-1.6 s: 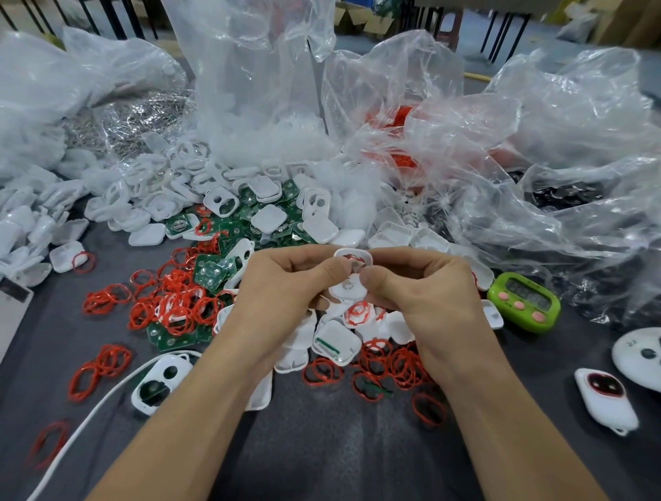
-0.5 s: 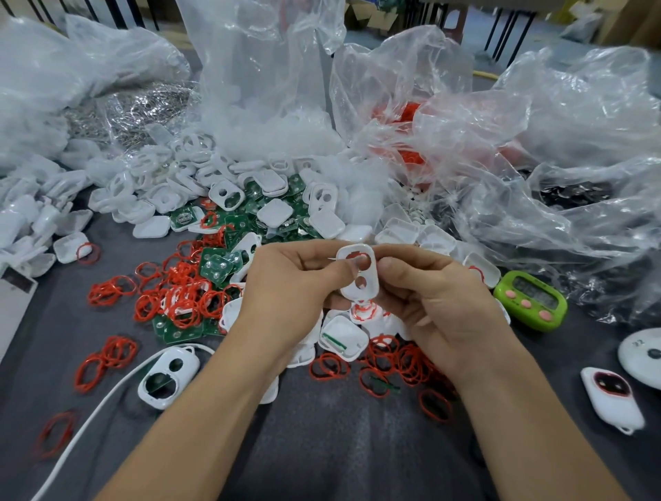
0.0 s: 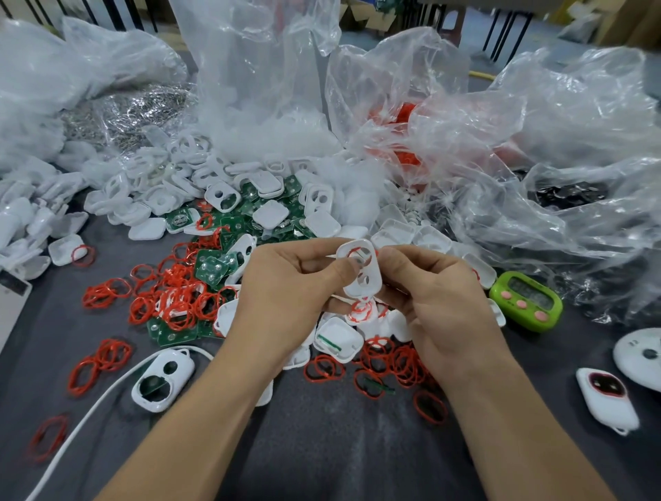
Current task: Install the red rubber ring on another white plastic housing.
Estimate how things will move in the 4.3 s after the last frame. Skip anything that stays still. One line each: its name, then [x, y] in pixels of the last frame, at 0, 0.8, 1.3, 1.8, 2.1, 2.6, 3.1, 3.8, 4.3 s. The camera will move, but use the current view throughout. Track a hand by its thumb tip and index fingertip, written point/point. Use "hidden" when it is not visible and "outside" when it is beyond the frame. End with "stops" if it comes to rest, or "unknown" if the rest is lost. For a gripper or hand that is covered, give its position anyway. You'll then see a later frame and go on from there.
white plastic housing: [359, 269] [354, 269] [354, 268] [361, 255] [349, 260] [355, 277] [359, 287] [363, 296] [363, 297]
red rubber ring: [358, 255] [354, 257] [355, 255] [370, 248] [353, 256] [358, 266] [360, 275] [364, 285] [367, 284]
left hand: [356, 261]/[361, 247] [359, 254]/[353, 245] [352, 254]/[347, 249] [371, 286]/[374, 226] [356, 276]/[367, 235] [361, 277]/[372, 242] [356, 293]/[374, 259] [360, 302]/[374, 270] [358, 296]/[372, 271]
right hand: [380, 254]/[367, 256] [373, 250]/[359, 251] [368, 260]/[361, 256] [363, 257]/[368, 250] [367, 265]/[355, 251] [362, 275]/[363, 247] [371, 286]/[371, 282] [366, 287]/[361, 273] [371, 289]/[361, 277]

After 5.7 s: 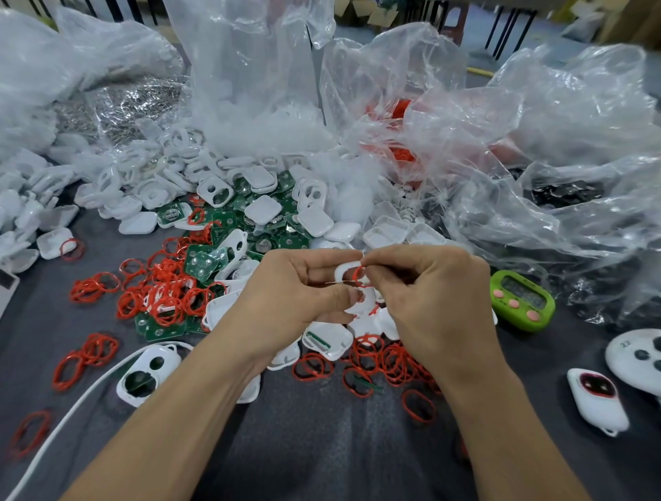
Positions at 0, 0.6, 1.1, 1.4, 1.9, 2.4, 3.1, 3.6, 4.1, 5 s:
white plastic housing: [355, 287] [355, 288] [352, 297] [350, 302] [349, 299] [347, 286] [339, 268] [338, 260] [350, 261] [353, 262]
red rubber ring: [355, 275] [356, 276] [350, 286] [349, 285] [347, 280] [345, 272] [343, 261] [361, 253] stops
left hand: [353, 297]/[359, 260] [355, 292]/[360, 260] [355, 301]/[369, 272] [352, 302]/[378, 278] [351, 296]/[362, 274] [346, 291]/[356, 263] [343, 272]/[346, 233] [343, 267]/[345, 229] [339, 269]/[357, 234] [346, 268]/[362, 234]
right hand: [369, 264]/[361, 251] [364, 265]/[360, 260] [358, 272]/[352, 276] [359, 276]/[351, 276] [358, 282]/[354, 269] [351, 269]/[361, 268] [354, 270]/[359, 267] [352, 270]/[359, 259] [349, 267]/[354, 261] [349, 265]/[363, 238]

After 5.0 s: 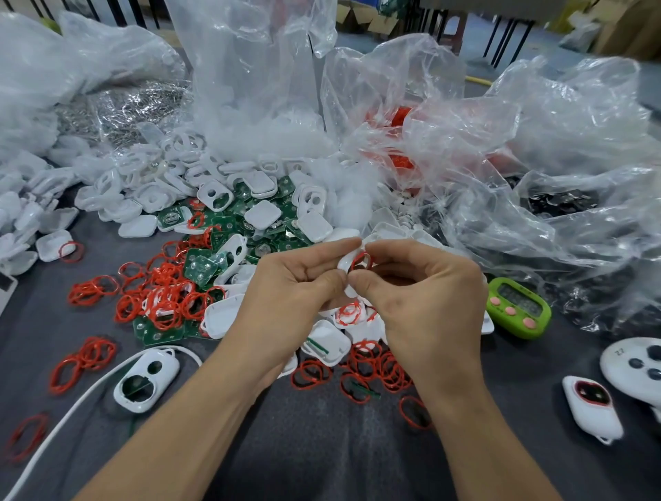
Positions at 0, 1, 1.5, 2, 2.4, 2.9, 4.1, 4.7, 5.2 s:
white plastic housing: [351, 269] [335, 278] [340, 279] [351, 277] [354, 279] [357, 286] [342, 279] [357, 287] [348, 279]
left hand: [345, 274]/[361, 241] [350, 270]/[336, 233] [330, 257]/[329, 251] [341, 262]/[346, 250] [343, 270]/[347, 261] [341, 272]/[350, 261] [334, 261]/[345, 256] [350, 283]/[370, 261] [345, 269]/[359, 256]
right hand: [347, 271]/[362, 245] [366, 256]/[350, 250] [350, 266]/[355, 254] [365, 259]/[360, 256] [365, 264]/[359, 261] [351, 264]/[357, 263] [364, 258]/[376, 254] [362, 264]/[360, 257] [372, 260]/[368, 258]

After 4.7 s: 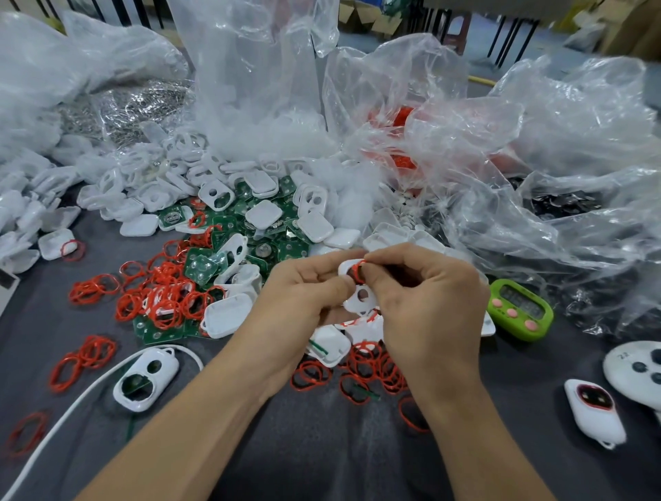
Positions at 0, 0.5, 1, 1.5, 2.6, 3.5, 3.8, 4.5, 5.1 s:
white plastic housing: [357, 287] [348, 280] [349, 280] [344, 279] [348, 278] [335, 278] stops
red rubber ring: [357, 272] [363, 271] [356, 276] [351, 271] [352, 268] [341, 274] [345, 271] [347, 270] [344, 265]
left hand: [351, 284]/[371, 262] [346, 270]/[359, 256] [351, 273]/[355, 261] [343, 270]/[354, 258] [342, 279]/[351, 256] [335, 282]/[351, 267] [335, 277]/[349, 263] [341, 275]/[352, 256] [348, 277]/[345, 244]
right hand: [363, 264]/[360, 258] [373, 261]/[368, 258] [360, 270]/[361, 271] [360, 267]/[354, 258] [354, 270]/[353, 250] [347, 284]/[336, 263] [355, 279]/[357, 263] [352, 275]/[350, 264] [355, 259]/[351, 260]

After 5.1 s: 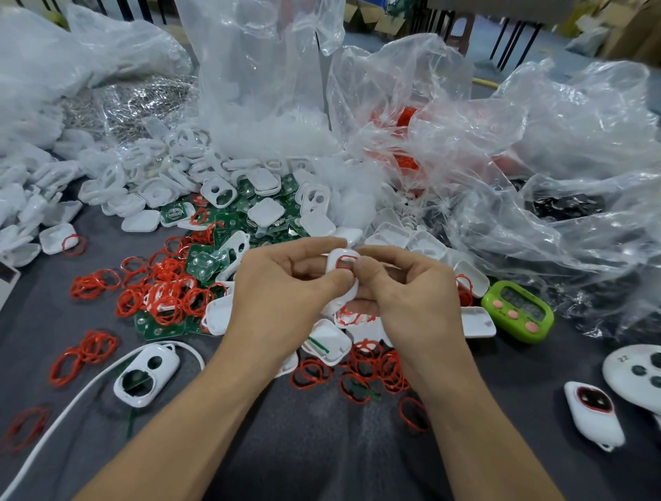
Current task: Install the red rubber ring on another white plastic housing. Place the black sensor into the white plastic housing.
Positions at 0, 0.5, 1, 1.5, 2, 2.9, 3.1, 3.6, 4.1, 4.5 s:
white plastic housing: [341, 279] [357, 277] [353, 274] [307, 253] [251, 228] [312, 256] [311, 254] [303, 249] [312, 256] [314, 252]
red rubber ring: [346, 263] [351, 265] [356, 266] [307, 242] [253, 217] [312, 248] [312, 245] [305, 239] [314, 246] [314, 242]
left hand: [350, 276]/[347, 243] [349, 294]/[378, 237] [344, 273]/[353, 243] [306, 249]/[303, 233] [249, 222]/[241, 217] [302, 247]/[312, 228] [304, 244]/[312, 226] [297, 237]/[297, 217] [305, 246]/[309, 224] [309, 237]/[309, 218]
right hand: [356, 259]/[353, 259] [356, 262]/[360, 255] [366, 256]/[354, 262] [382, 279]/[365, 260] [337, 278]/[331, 250] [413, 222]/[405, 204] [422, 231]/[404, 225] [575, 164]/[547, 149] [502, 220]/[484, 227] [453, 178]/[461, 167]

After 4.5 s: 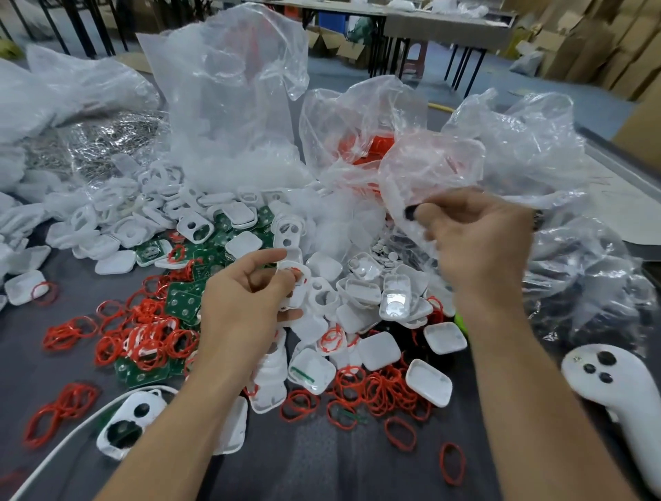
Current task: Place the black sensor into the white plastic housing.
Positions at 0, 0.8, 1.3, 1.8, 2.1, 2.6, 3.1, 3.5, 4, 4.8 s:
white plastic housing: [293, 284] [312, 297] [328, 288] [334, 289] [334, 285] [337, 283] [317, 286] [327, 297] [322, 290] [321, 303]
red rubber ring: [293, 274] [312, 286] [326, 278] [331, 277] [334, 276] [338, 275] [324, 280] [329, 293] [321, 288] hidden
black oval sensor: [412, 212] [335, 282] [337, 282] [337, 283] [338, 280] [331, 280] [324, 280] [329, 293] [321, 288] [318, 291]
left hand: [288, 270]/[287, 252] [318, 295]/[321, 279] [326, 292]/[340, 266] [334, 293]/[350, 261] [335, 292]/[343, 271] [342, 297]/[344, 275] [330, 296]/[322, 256] [322, 297]/[323, 270] [313, 287]/[308, 265] [318, 297]/[335, 285]
right hand: [415, 209]/[421, 200] [343, 283]/[340, 274] [347, 277]/[345, 269] [347, 276]/[343, 270] [350, 272]/[347, 271] [337, 277]/[334, 273] [326, 294]/[320, 275] [332, 298]/[330, 264] [327, 293]/[325, 278] [326, 280]/[329, 277]

